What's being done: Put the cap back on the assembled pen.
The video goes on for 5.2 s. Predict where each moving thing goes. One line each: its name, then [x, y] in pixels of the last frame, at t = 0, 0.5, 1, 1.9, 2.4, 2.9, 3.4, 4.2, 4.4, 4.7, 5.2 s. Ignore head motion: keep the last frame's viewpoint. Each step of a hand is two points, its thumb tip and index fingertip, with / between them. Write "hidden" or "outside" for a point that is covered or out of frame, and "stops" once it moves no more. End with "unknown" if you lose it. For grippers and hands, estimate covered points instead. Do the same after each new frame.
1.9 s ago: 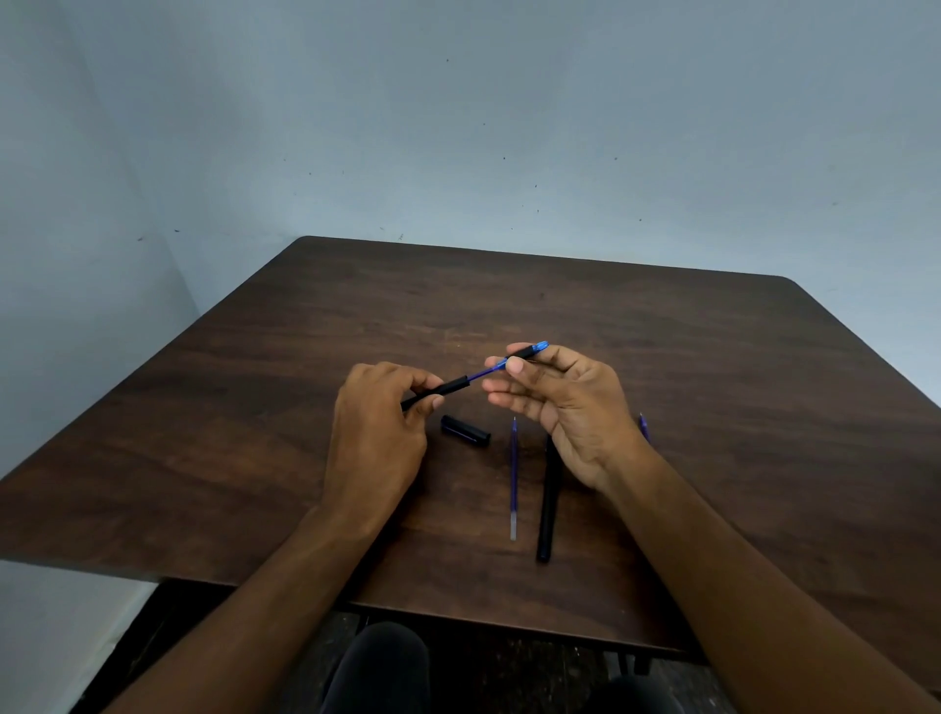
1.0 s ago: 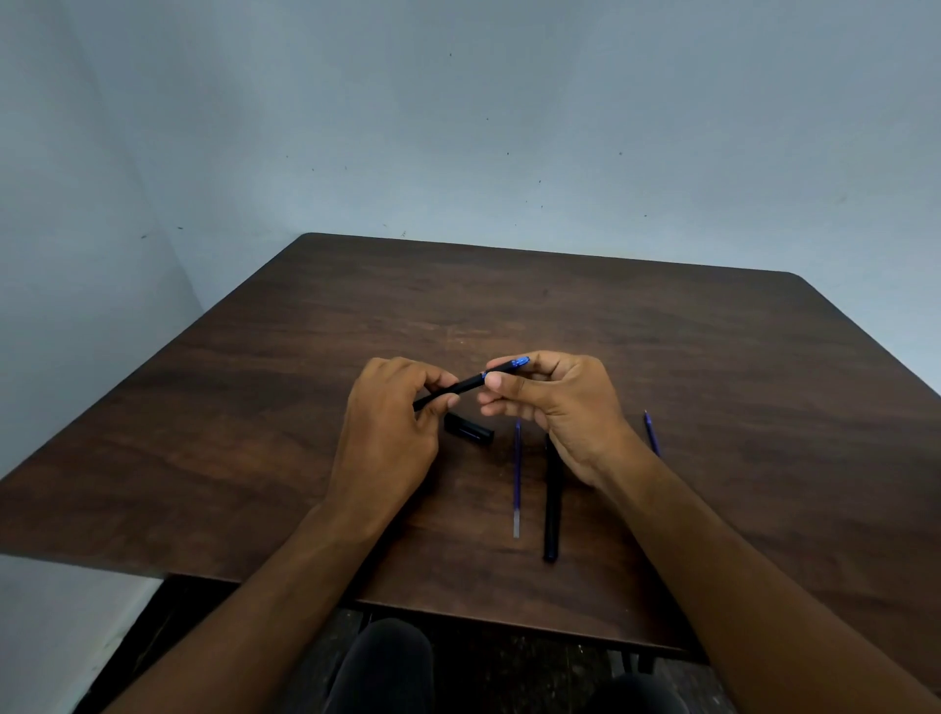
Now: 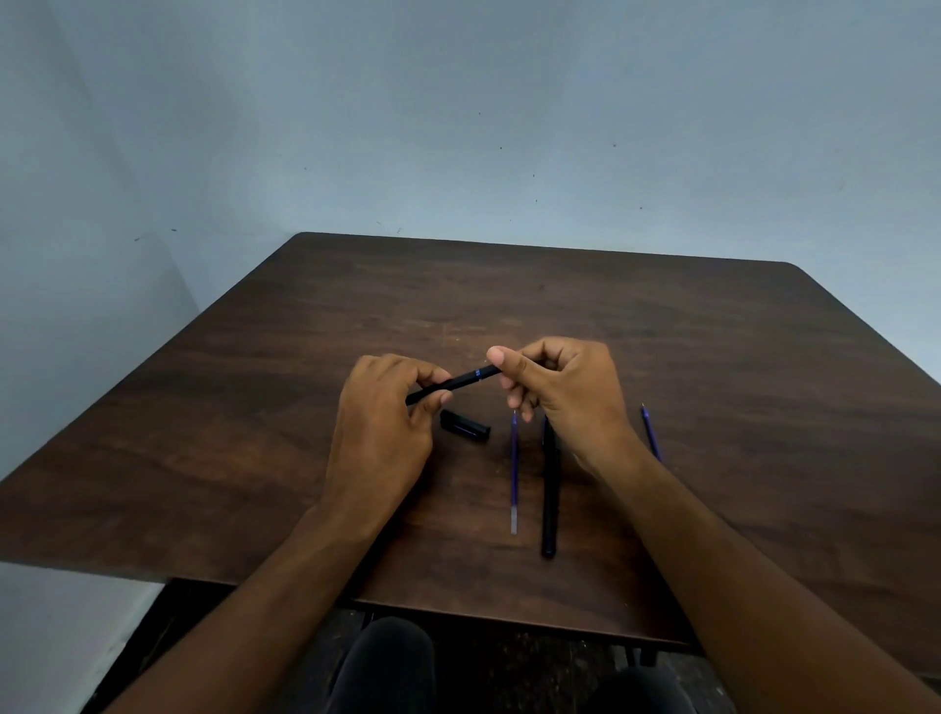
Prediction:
black pen body: [445, 386] [445, 382] [443, 381] [442, 381] [442, 380] [442, 381] [441, 382] [443, 387] [437, 374] [415, 366] [421, 370]
black and blue pen tip section: [494, 369] [490, 368] [495, 362] [491, 365] [490, 366] [490, 365] [485, 367] [489, 373] [483, 353] [455, 334] [463, 342]
black pen cap: [465, 425] [465, 425] [465, 425] [465, 425] [465, 425] [465, 425] [465, 425] [465, 425] [465, 425] [465, 425] [496, 372]
left hand: [444, 394]/[442, 378] [440, 391]/[438, 373] [439, 390]/[435, 374] [434, 389]/[434, 374] [435, 389]/[435, 373] [435, 390]/[435, 374] [434, 391]/[434, 373] [434, 397]/[439, 375] [424, 386]/[430, 364] [405, 378]/[410, 359] [411, 382]/[417, 363]
right hand: [496, 352]/[504, 373] [499, 359]/[501, 354] [493, 371]/[498, 342] [495, 371]/[496, 352] [493, 374]/[498, 346] [493, 371]/[501, 341] [496, 365]/[501, 350] [498, 361]/[504, 367] [501, 358]/[512, 350] [465, 409]/[472, 388] [493, 383]/[499, 372]

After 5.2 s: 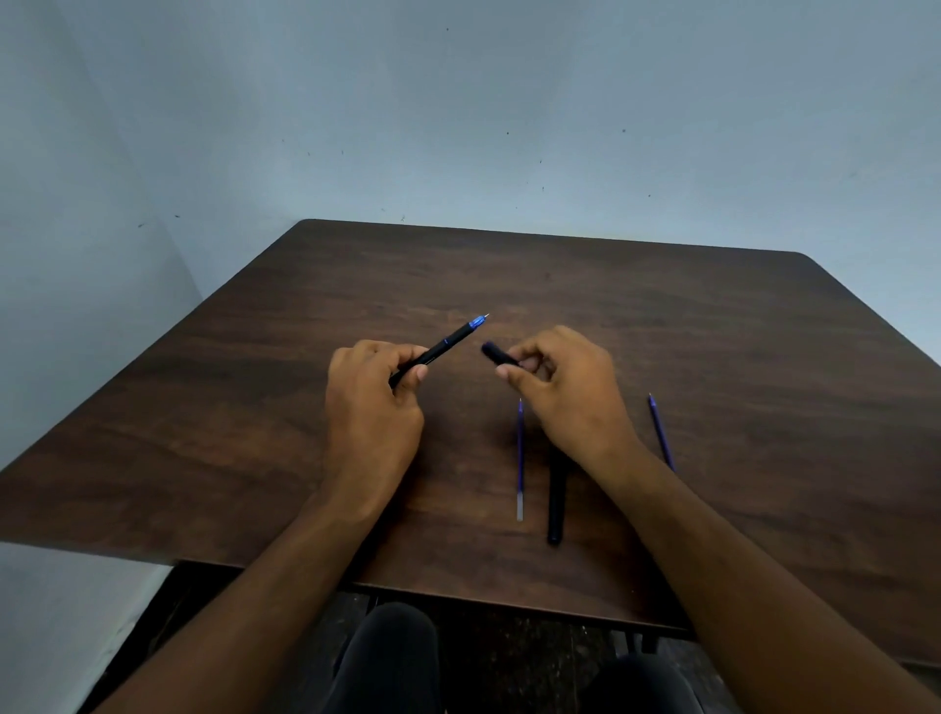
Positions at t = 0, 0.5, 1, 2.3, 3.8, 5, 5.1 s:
black pen body: [426, 356] [444, 365] [452, 370] [459, 377] stops
black and blue pen tip section: [469, 328] [485, 347] [493, 351] hidden hidden hidden hidden
black pen cap: [503, 359] [544, 320] [535, 327] [521, 353] [517, 359] stops
left hand: [417, 368]/[422, 349] [430, 376]/[437, 359] [441, 378]/[448, 362] [447, 386]/[458, 366] [442, 387]/[458, 370] [444, 386]/[453, 368] [449, 384]/[454, 361]
right hand: [499, 370]/[505, 359] [533, 328]/[526, 327] [525, 336]/[520, 334] [501, 367]/[499, 362] [497, 370]/[495, 365] [497, 360]/[495, 357] [500, 355]/[497, 350]

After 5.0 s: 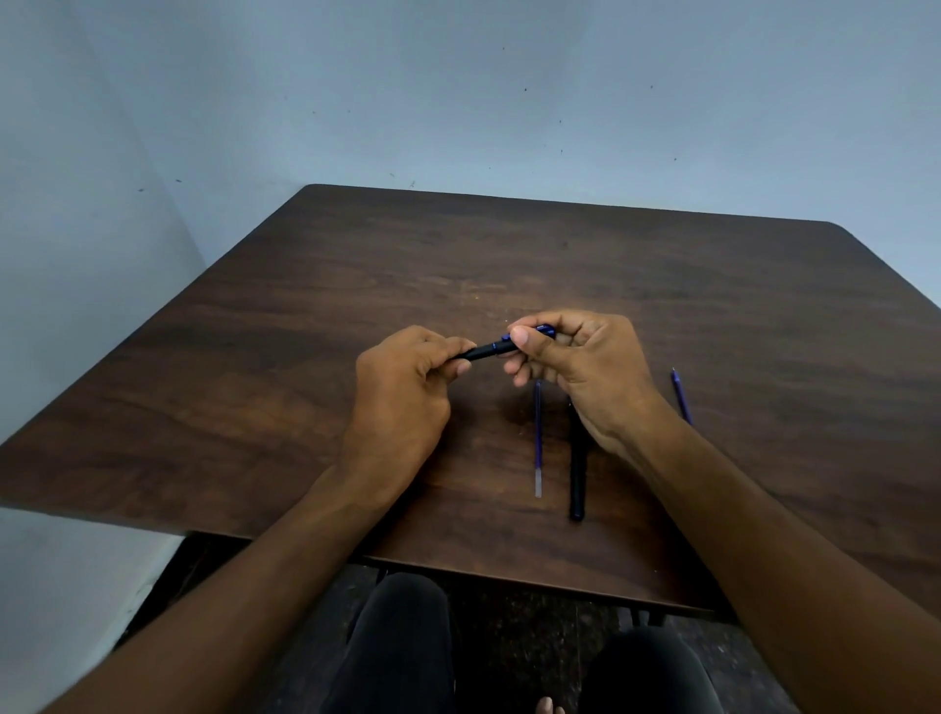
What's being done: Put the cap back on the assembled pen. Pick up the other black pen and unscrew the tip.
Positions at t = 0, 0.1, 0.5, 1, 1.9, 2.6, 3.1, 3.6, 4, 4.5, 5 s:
black pen body: [468, 355] [467, 352] [450, 353] [428, 367] [397, 396] [399, 388] hidden hidden hidden hidden [389, 412]
black pen cap: [531, 337] [532, 331] [503, 334] [448, 341] [404, 366] stops
black pen body: [578, 464] [578, 464] [578, 464] [578, 464] [578, 464] [578, 464] [577, 459] [562, 419] [578, 386] [554, 354] [601, 326]
black pen cap: [576, 399] [576, 399] [576, 399] [576, 399] [576, 399] [574, 381] [573, 369] [562, 346] [526, 316] [495, 305] [375, 247]
left hand: [457, 360]/[467, 342] [463, 358]/[468, 334] [461, 356]/[458, 333] [437, 363]/[427, 351] [423, 387]/[381, 359] [419, 389]/[389, 376] [433, 337]/[437, 333] [529, 341]/[544, 347] [544, 344]/[530, 313] [490, 295]/[502, 303] [369, 234]/[386, 245]
right hand: [514, 333]/[511, 330] [517, 328]/[514, 323] [532, 324]/[536, 311] [543, 318]/[551, 318] [545, 328]/[555, 338] [542, 366]/[585, 399] [551, 361]/[589, 391] [544, 323]/[574, 368] [537, 301]/[541, 350] [525, 329]/[518, 366] [562, 314]/[557, 333]

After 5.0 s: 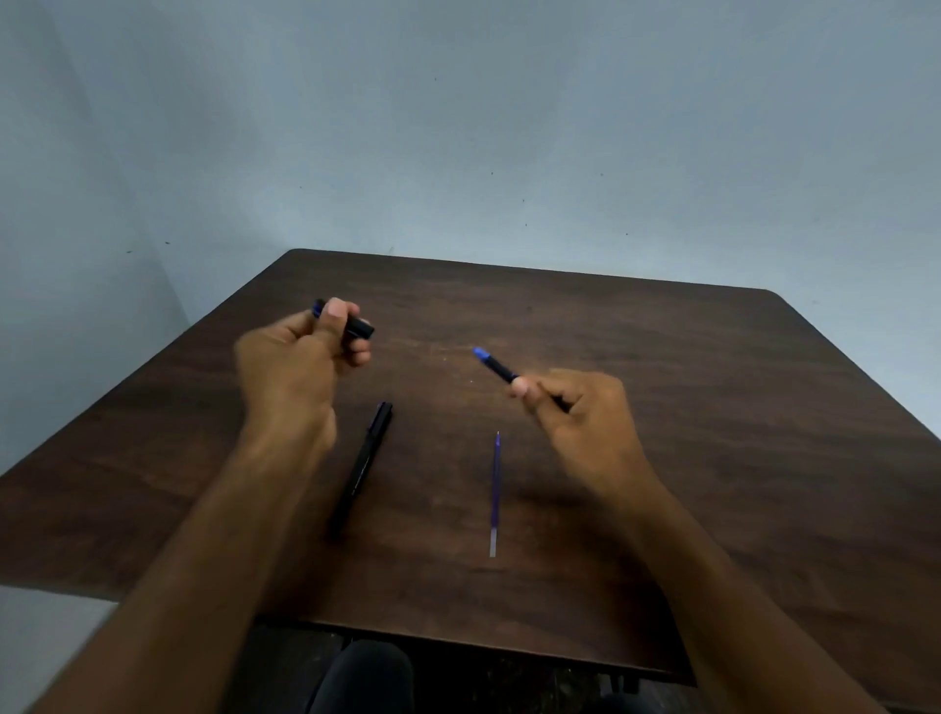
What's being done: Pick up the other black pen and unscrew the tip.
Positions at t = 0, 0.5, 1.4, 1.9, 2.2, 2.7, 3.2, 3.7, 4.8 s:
black pen body: [541, 392] [571, 374] [579, 407] [550, 452] [545, 439] [555, 441] stops
black pen cap: [344, 319] [527, 447] [541, 473] stops
black and blue pen tip section: [493, 364] [545, 321] [550, 360] [507, 389] [493, 382] [506, 375] stops
left hand: [341, 304]/[356, 315] [548, 431]/[523, 448] [555, 437]/[521, 455] [499, 390]/[523, 380] [504, 375]/[507, 378] [502, 369]/[516, 353] [512, 372]/[516, 353] [521, 365]/[522, 361] [532, 353]/[512, 388]
right hand: [516, 377]/[514, 393] [566, 344]/[546, 355] [572, 381]/[551, 395] [531, 417]/[509, 448] [520, 405]/[504, 434] [529, 400]/[512, 427] [527, 404]/[509, 426] [534, 403]/[513, 428] [528, 400]/[509, 415]

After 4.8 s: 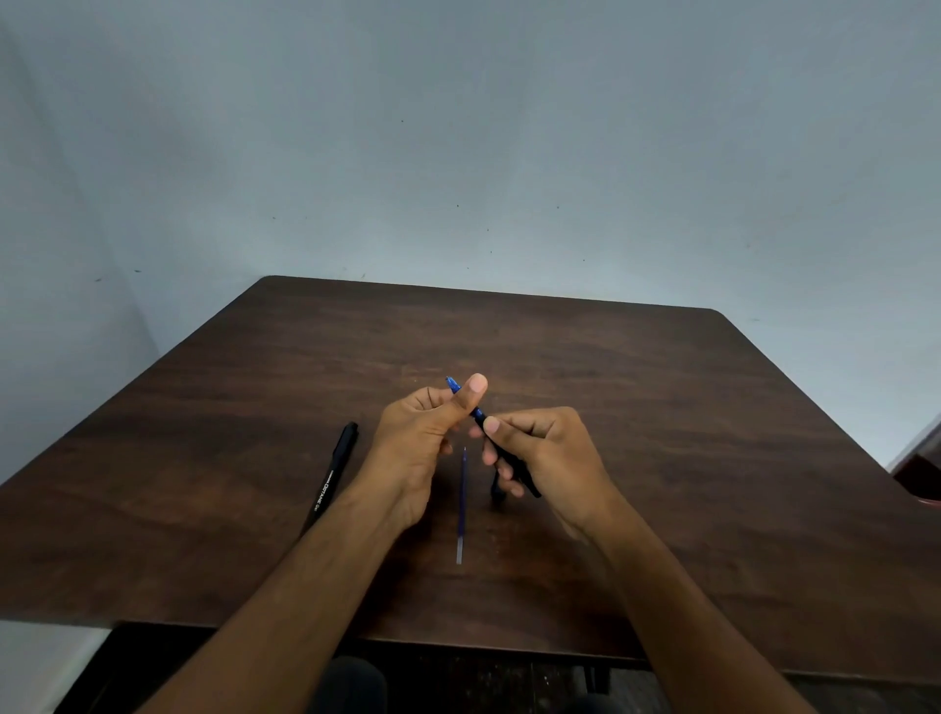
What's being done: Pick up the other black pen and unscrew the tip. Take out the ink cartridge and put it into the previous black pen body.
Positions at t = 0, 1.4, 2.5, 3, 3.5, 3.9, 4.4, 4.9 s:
black pen body: [512, 459] [552, 477] [554, 493] [526, 486] [510, 475] [475, 474] [466, 460] [460, 454]
black and blue pen tip section: [463, 399] [462, 399] hidden [496, 526] stops
blue ink cartridge: hidden [510, 420] [524, 430] [509, 415] [497, 407] [499, 404] [513, 403] [564, 389]
left hand: [489, 379]/[473, 410] [475, 387]/[468, 403] [537, 533]/[486, 502] [509, 462]/[483, 468] [500, 450]/[486, 466] [501, 463]/[478, 438] [480, 459]/[473, 443] [468, 454]/[471, 440]
right hand: [489, 421]/[471, 435] [524, 439]/[511, 438] [531, 446]/[527, 445] [511, 440]/[509, 435] [498, 431]/[498, 426] [487, 422]/[493, 424] [515, 398]/[509, 412] [582, 364]/[575, 382]

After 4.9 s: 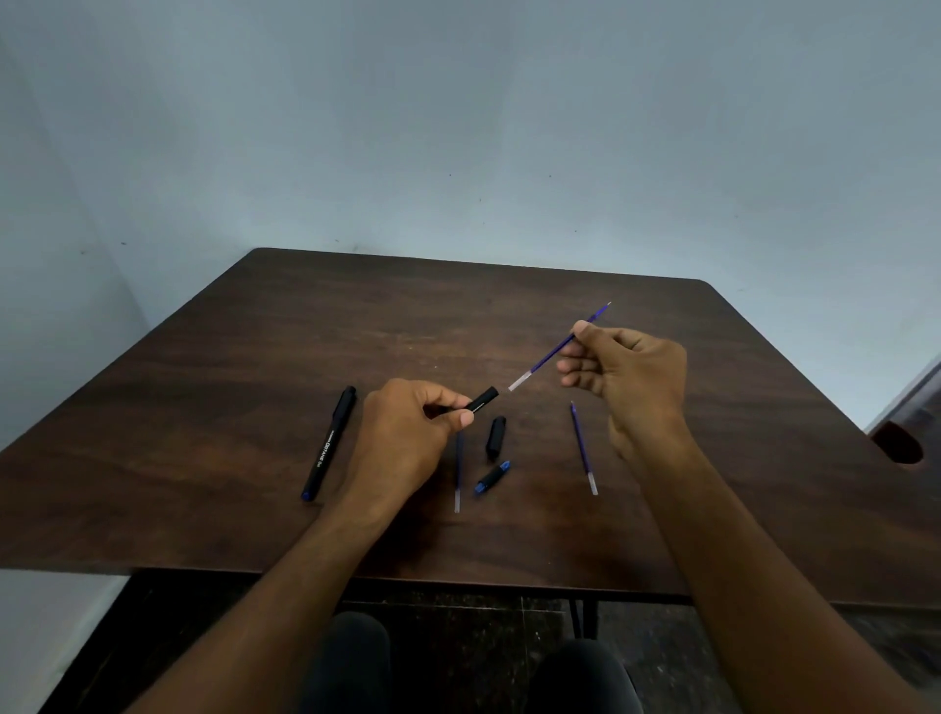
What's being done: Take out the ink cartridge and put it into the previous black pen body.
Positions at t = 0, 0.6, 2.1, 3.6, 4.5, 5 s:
black pen body: [460, 412] [504, 421] [443, 406] [422, 418] [447, 421] [452, 423]
blue ink cartridge: [560, 347] [607, 434] [598, 448] [585, 425] hidden hidden
blue ink cartridge: [457, 464] [457, 464] [457, 464] [447, 449] [537, 371] [522, 382]
left hand: [468, 412]/[470, 399] [514, 420]/[513, 405] [454, 408]/[450, 393] [429, 411]/[427, 411] [455, 425]/[453, 406] [460, 429]/[458, 408]
right hand: [577, 325]/[570, 342] [602, 406]/[604, 422] [578, 404]/[596, 415] [451, 433]/[470, 434] [544, 372]/[533, 378] [528, 380]/[520, 388]

